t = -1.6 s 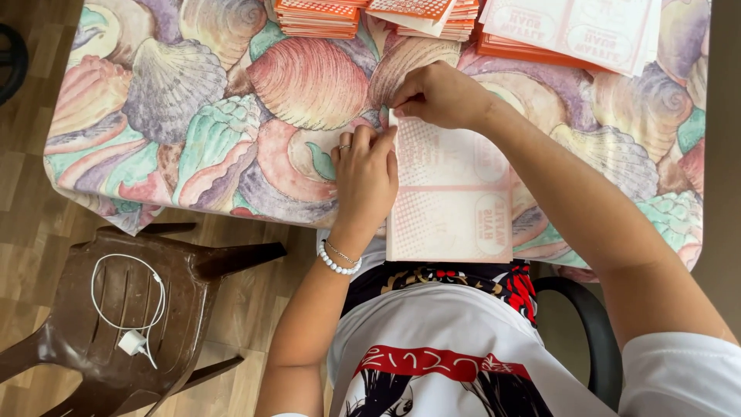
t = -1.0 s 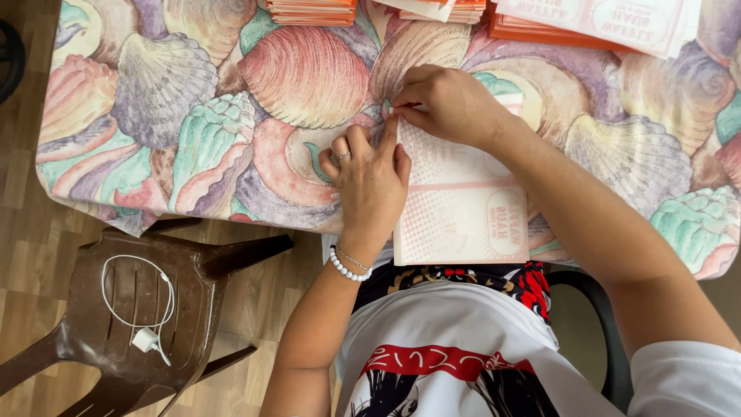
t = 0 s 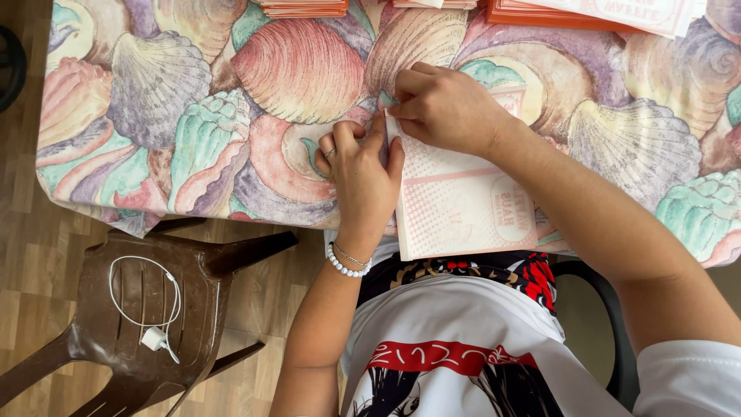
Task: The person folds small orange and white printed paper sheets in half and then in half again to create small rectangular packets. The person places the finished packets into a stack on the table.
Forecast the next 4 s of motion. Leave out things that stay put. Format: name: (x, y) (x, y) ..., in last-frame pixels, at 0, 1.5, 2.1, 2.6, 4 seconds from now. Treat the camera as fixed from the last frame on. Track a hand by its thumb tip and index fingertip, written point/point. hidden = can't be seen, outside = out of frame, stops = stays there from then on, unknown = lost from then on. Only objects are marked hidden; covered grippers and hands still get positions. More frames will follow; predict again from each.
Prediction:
orange and white printed paper sheet: (462, 174) (456, 180) (455, 177) (455, 179) (449, 181)
left hand: (398, 141)/(384, 112) (383, 138)/(401, 95) (398, 138)/(407, 104) (394, 115)/(409, 107) (389, 136)/(400, 111)
right hand: (400, 112)/(404, 119) (419, 113)/(438, 118) (461, 91)/(453, 86) (476, 86)/(468, 98) (492, 107)/(495, 123)

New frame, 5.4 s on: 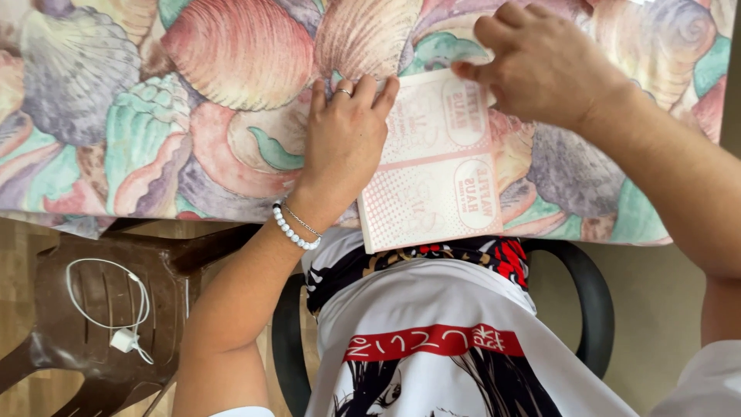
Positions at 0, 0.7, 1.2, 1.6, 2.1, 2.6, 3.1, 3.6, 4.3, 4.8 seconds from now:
orange and white printed paper sheet: (426, 160) (441, 165) (477, 161) (497, 152) (484, 180) (474, 152) (471, 140) (474, 147) stops
left hand: (372, 113)/(391, 80) (389, 98)/(397, 88) (351, 164)/(327, 85) (402, 176)/(403, 154) (388, 148)/(393, 145) (407, 187)/(410, 175) (430, 206)/(427, 191) (411, 202)/(415, 202) (410, 197)/(418, 194) (412, 192)/(416, 154)
right hand: (462, 86)/(477, 74) (518, 128)/(523, 66) (545, 135)/(574, 85) (565, 128)/(589, 74) (588, 138)/(563, 137) (554, 114)/(525, 121) (491, 181)/(486, 169) (493, 189)/(477, 188) (496, 186)/(480, 193) (485, 196)/(478, 200)

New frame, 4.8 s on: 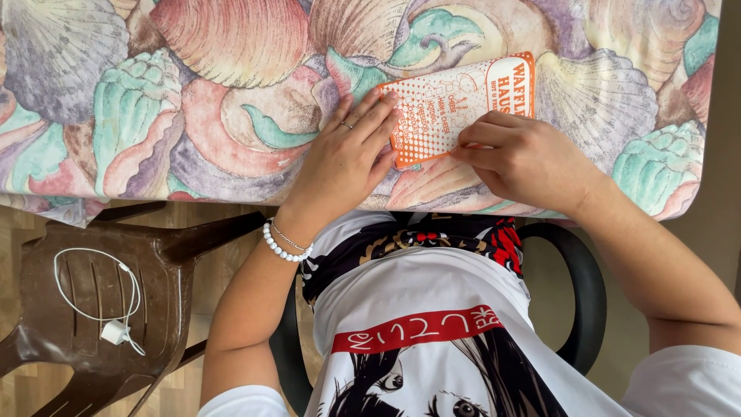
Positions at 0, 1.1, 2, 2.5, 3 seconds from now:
left hand: (397, 153)/(401, 113) (409, 159)/(395, 106) (405, 161)/(393, 100) (403, 162)/(393, 103) (399, 174)/(386, 113)
right hand: (467, 153)/(460, 158) (441, 159)/(431, 159) (469, 149)/(463, 140) (430, 137)/(413, 92) (473, 110)/(475, 78)

